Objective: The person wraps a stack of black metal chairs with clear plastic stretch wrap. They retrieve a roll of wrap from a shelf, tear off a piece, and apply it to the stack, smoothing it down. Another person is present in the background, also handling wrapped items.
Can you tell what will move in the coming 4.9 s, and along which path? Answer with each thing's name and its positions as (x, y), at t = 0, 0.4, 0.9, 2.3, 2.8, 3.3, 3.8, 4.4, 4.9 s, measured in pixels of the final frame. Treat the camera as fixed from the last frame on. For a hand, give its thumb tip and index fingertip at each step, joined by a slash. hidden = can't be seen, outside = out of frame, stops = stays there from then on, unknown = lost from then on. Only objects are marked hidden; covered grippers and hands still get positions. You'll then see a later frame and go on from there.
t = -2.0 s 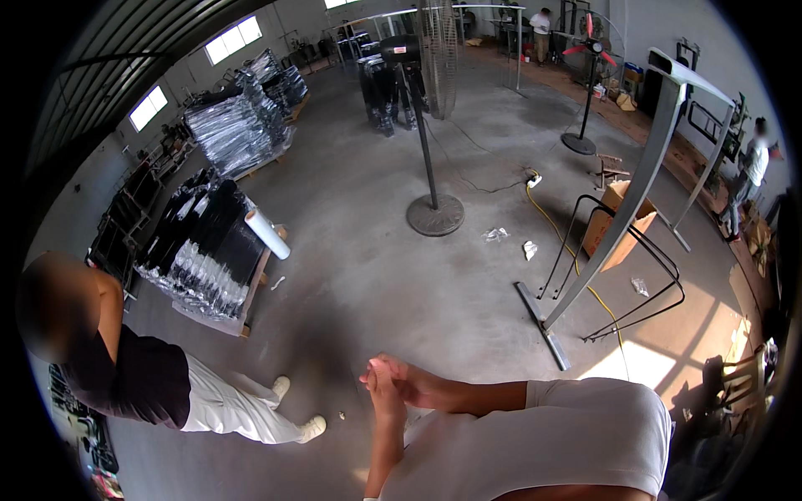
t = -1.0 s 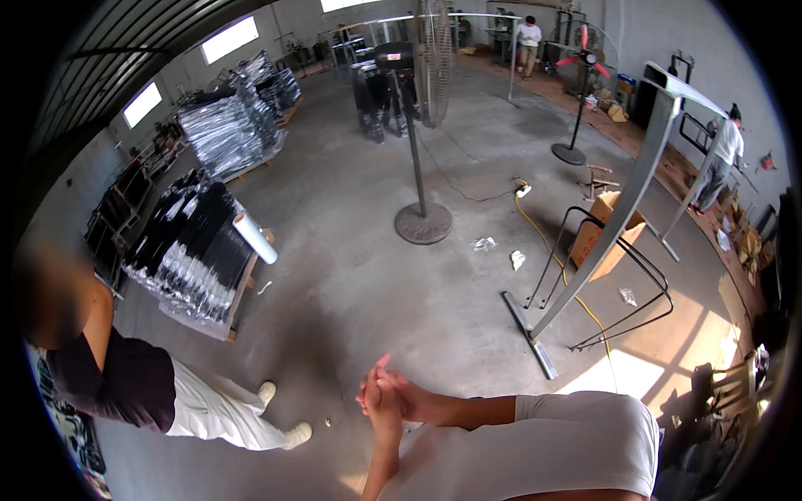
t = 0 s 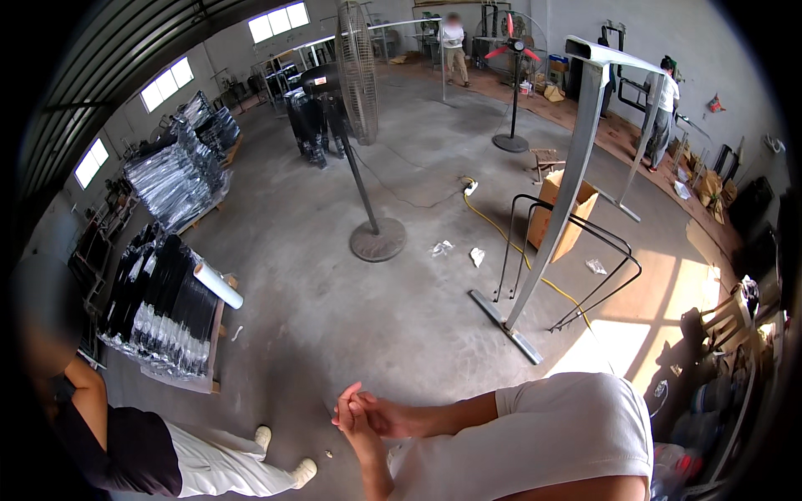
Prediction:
left hand: (350, 400)/(358, 388) (360, 401)/(360, 381) (340, 405)/(364, 411) (348, 404)/(366, 407) (357, 402)/(373, 405) (363, 402)/(367, 391) (345, 434)/(333, 416) (316, 418)/(309, 405) (320, 430)/(317, 418)
right hand: (356, 400)/(337, 410) (356, 392)/(341, 407) (355, 408)/(343, 412) (354, 409)/(344, 413) (363, 408)/(352, 410) (360, 397)/(347, 410) (298, 338)/(295, 347) (230, 242)/(233, 231) (237, 318)/(215, 340)

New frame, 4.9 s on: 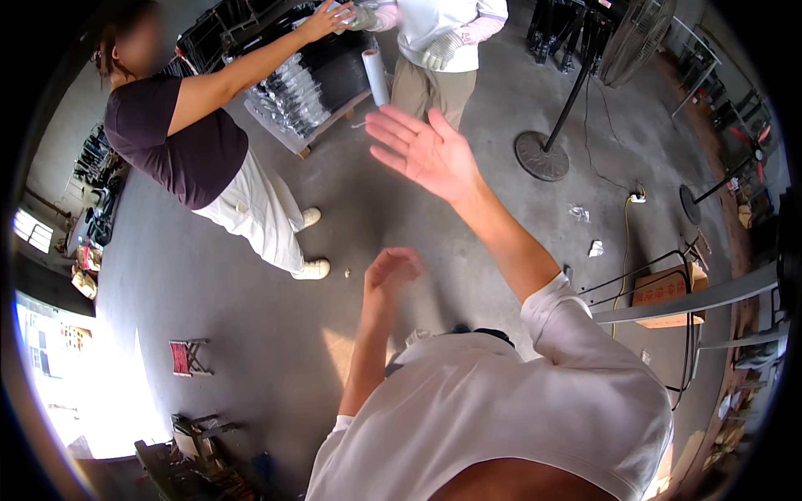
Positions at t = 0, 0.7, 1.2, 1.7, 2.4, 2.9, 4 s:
left hand: (406, 263)/(414, 251) (410, 242)/(428, 242) (413, 260)/(411, 242) (413, 266)/(403, 231) (421, 267)/(417, 241) (427, 270)/(420, 243) (456, 288)/(461, 276)
right hand: (434, 106)/(388, 106) (424, 285)/(416, 244) (408, 313)/(404, 255) (416, 295)/(404, 250) (427, 288)/(415, 252) (437, 277)/(424, 246) (440, 269)/(432, 278)

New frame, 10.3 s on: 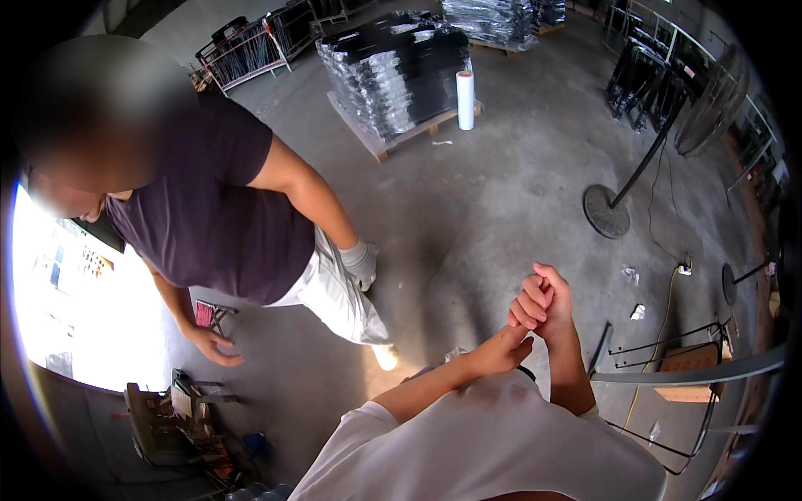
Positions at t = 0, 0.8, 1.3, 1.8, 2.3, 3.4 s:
left hand: (528, 346)/(541, 323) (552, 217)/(556, 202) (493, 140)/(496, 123) (464, 81)/(466, 67) (403, 69)/(406, 65) (369, 80)/(366, 75)
right hand: (540, 265)/(548, 302) (551, 153)/(561, 173) (483, 97)/(492, 107) (461, 53)/(464, 60) (407, 42)/(412, 45) (374, 77)/(370, 65)

